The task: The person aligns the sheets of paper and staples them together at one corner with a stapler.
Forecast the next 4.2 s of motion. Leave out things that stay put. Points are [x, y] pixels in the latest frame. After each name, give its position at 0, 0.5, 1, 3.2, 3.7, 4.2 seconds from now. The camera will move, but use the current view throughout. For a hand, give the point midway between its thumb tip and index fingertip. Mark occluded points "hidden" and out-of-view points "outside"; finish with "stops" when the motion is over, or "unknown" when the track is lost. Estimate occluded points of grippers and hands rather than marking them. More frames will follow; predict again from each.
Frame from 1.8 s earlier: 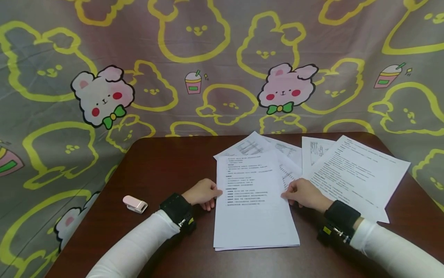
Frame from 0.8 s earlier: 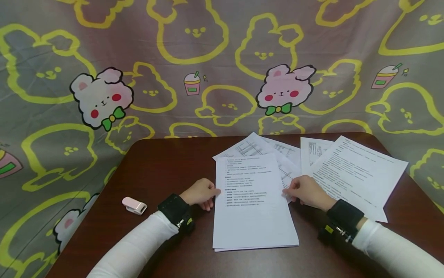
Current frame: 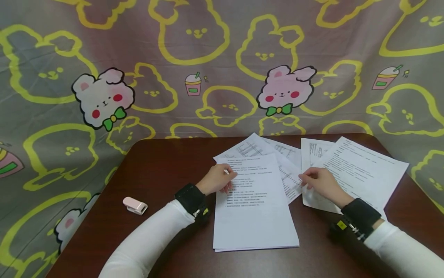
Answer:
left hand: [226, 175] [243, 167] [258, 159] [297, 169] [295, 170] [298, 175]
right hand: [288, 176] [309, 165] [335, 162] unknown

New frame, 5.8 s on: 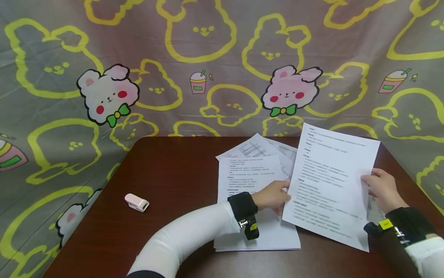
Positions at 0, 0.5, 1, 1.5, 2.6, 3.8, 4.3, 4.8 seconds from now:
printed text sheet: [332, 181] [306, 180] [286, 180] [269, 179] [257, 193] [256, 198] [258, 192] [258, 192]
left hand: [280, 192] [259, 190] [243, 189] [231, 194] [217, 207] [212, 210] [215, 205] [229, 190]

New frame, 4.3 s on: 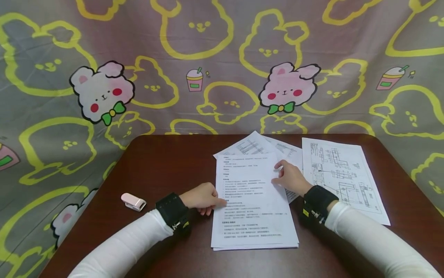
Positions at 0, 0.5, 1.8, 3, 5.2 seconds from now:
technical drawing sheet: [341, 176] [341, 176] [341, 176] [341, 176] [330, 175]
left hand: [212, 204] [227, 188] [270, 163] [288, 160] [290, 176]
right hand: [263, 173] [269, 169] [316, 160] [350, 161] unknown

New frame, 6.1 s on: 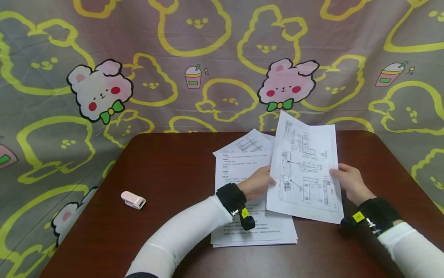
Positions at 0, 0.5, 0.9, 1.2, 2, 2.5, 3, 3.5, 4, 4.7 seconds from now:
technical drawing sheet: [305, 170] [292, 174] [277, 177] [272, 178] [255, 186] [252, 191] [252, 194] stops
left hand: [269, 172] [255, 179] [241, 183] [236, 184] [217, 184] [213, 190] [212, 198] [210, 199] [209, 198] [209, 191]

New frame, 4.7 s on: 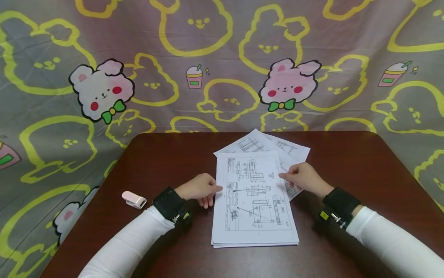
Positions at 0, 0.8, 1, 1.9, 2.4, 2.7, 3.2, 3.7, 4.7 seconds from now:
sheet with printed table: [255, 144] [255, 144] [255, 144] [255, 144] [255, 144] [258, 144] [262, 142] [266, 140] [289, 147]
left hand: [210, 191] [219, 168] [222, 164] [228, 156] [232, 156] [236, 156] [240, 153] stops
right hand: [271, 178] [270, 161] [271, 158] [274, 155] [273, 156] [276, 154] [276, 151] [276, 148] [297, 134]

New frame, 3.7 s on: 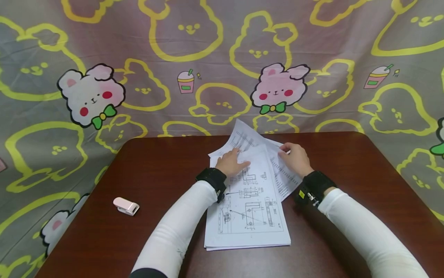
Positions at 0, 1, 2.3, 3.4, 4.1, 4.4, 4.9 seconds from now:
technical drawing sheet: [246, 197] [247, 198] [254, 205] [240, 236] stops
sheet with printed table: [257, 143] [278, 149] [314, 149] [301, 160] [271, 170] [265, 174] [251, 187]
left hand: [234, 154] [233, 156] [263, 157] [260, 166] [233, 173] [226, 173] [217, 176]
right hand: [268, 150] [288, 136] [338, 136] [323, 157] [291, 172] [283, 179] [271, 199]

